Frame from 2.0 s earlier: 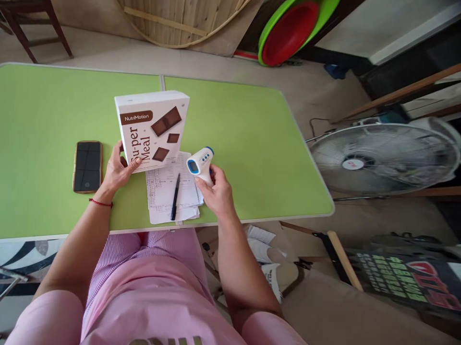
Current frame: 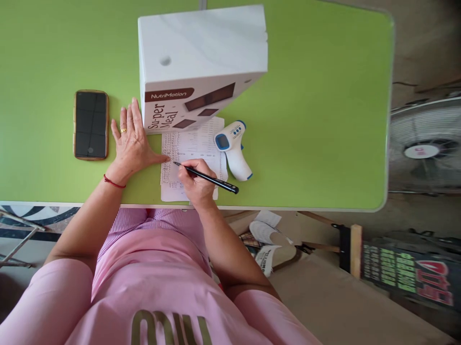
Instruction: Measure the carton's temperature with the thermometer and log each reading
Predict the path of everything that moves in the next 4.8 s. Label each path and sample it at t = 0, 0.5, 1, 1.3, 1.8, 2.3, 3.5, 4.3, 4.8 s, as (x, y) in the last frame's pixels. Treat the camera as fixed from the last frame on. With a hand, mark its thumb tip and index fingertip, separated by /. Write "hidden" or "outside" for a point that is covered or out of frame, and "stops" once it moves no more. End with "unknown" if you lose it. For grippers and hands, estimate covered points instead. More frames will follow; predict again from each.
black pen: (206, 177) (206, 177) (206, 177) (206, 178) (214, 177) (212, 176) (213, 176) (204, 159) (195, 143)
left hand: (173, 152)/(144, 106) (173, 155)/(144, 106) (171, 157)/(141, 105) (172, 154)/(139, 103) (170, 157)/(141, 104) (172, 156)/(139, 104) (170, 157)/(141, 103) (70, 244)/(50, 257) unknown
right hand: (177, 165)/(180, 169) (177, 166)/(179, 169) (179, 166)/(179, 168) (180, 165)/(181, 168) (186, 164)/(186, 167) (184, 164)/(186, 168) (185, 162)/(187, 167) (177, 151)/(181, 157) (172, 143)/(175, 147)

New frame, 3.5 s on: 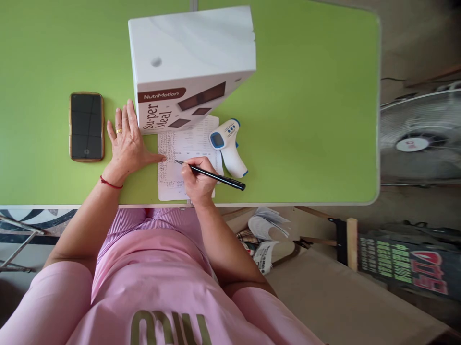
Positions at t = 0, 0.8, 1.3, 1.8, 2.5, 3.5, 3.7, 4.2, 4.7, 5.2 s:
white and brown Super Meal carton: (189, 73) (189, 73) (189, 73) (189, 73) (189, 73) (189, 73) (189, 73) (189, 73) (166, 78) (153, 130)
white and blue infrared thermometer: (228, 145) (228, 145) (228, 145) (228, 145) (228, 145) (228, 145) (228, 145) (228, 145) (214, 134) (193, 190)
black pen: (210, 174) (199, 156) (190, 140) (191, 143) (199, 146) (195, 146) (195, 146) (192, 144) (186, 149) (186, 149)
left hand: (167, 157)/(136, 104) (69, 247)/(49, 261) unknown
right hand: (182, 162)/(184, 166) (174, 151)/(178, 157) (169, 143)/(172, 146) (171, 144)/(173, 147) (180, 145)/(182, 150) (175, 145)/(179, 151) (174, 143)/(178, 150) (195, 139)/(183, 133) (203, 141)/(211, 131) (175, 186)/(170, 180)

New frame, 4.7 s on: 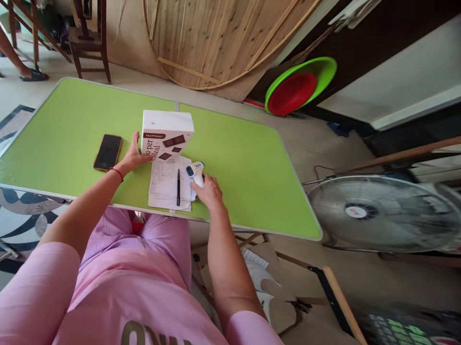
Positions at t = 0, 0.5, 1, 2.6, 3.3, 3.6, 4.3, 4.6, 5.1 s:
white and brown Super Meal carton: (166, 135) (154, 153) (153, 156) (171, 138) stops
white and blue infrared thermometer: (197, 174) (175, 193) (160, 191) (204, 184) stops
black pen: (179, 187) (179, 187) (179, 187) (182, 180) (190, 186) (187, 186) stops
left hand: (155, 158)/(144, 133) (142, 163)/(138, 156) (143, 167)/(141, 161) (154, 159)/(144, 147) (162, 207)/(162, 192) stops
right hand: (192, 183)/(198, 176) (165, 202)/(162, 200) (155, 195)/(155, 199) (177, 181)/(177, 178) (174, 176)/(172, 176) (169, 180)/(171, 182) stops

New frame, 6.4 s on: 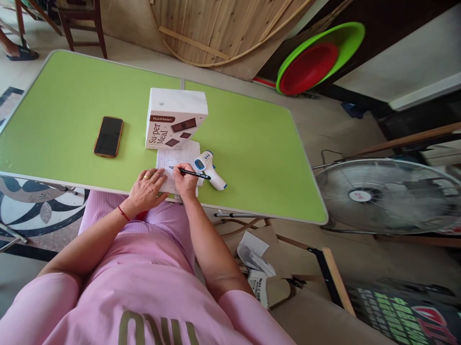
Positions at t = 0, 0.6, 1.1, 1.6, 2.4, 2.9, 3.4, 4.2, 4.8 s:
white and brown Super Meal carton: (175, 119) (175, 119) (175, 119) (175, 119) (175, 119) (175, 119) (175, 119) (165, 138) (166, 138)
white and blue infrared thermometer: (209, 169) (209, 169) (209, 169) (209, 169) (209, 169) (209, 169) (209, 169) (174, 177) (171, 175)
black pen: (190, 172) (191, 172) (188, 171) (188, 172) (187, 171) (189, 172) (179, 174) hidden hidden
left hand: (166, 193)/(165, 178) (165, 192)/(164, 177) (165, 193)/(165, 177) (165, 192)/(165, 177) (165, 192)/(165, 177) (165, 193)/(165, 179) (160, 146)/(148, 119) (149, 149)/(147, 144) (151, 150)/(149, 144)
right hand: (172, 165)/(174, 171) (173, 165)/(175, 170) (171, 165)/(173, 170) (171, 165)/(173, 170) (171, 165)/(172, 169) (177, 163)/(174, 165) (188, 168)/(177, 158) (167, 182)/(164, 184) (163, 181)/(161, 183)

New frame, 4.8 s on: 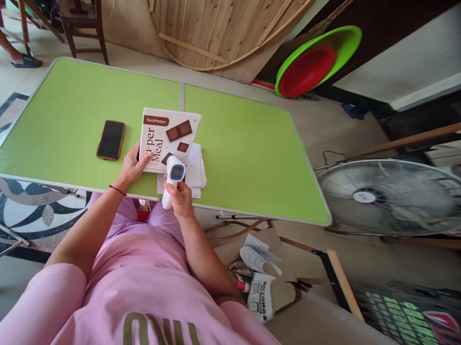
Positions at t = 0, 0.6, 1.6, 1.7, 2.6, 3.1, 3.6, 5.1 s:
white and brown Super Meal carton: (168, 141) (168, 140) (171, 119) (174, 122) stops
white and blue infrared thermometer: (173, 177) (181, 175) (211, 166) stops
black pen: hidden hidden (182, 177) (185, 178) (187, 177) (187, 176) (189, 176) (191, 176)
left hand: (153, 152)/(151, 146) (153, 152)/(150, 146) (158, 138)/(150, 122) (157, 145)/(143, 127) (163, 203)/(167, 181) stops
right hand: (165, 182)/(163, 185) (169, 182)/(168, 183) (180, 169)/(185, 162) (180, 170)/(183, 160) (170, 170)/(169, 172) (169, 170)/(169, 172) (170, 169)/(170, 173) (173, 170)/(173, 172)

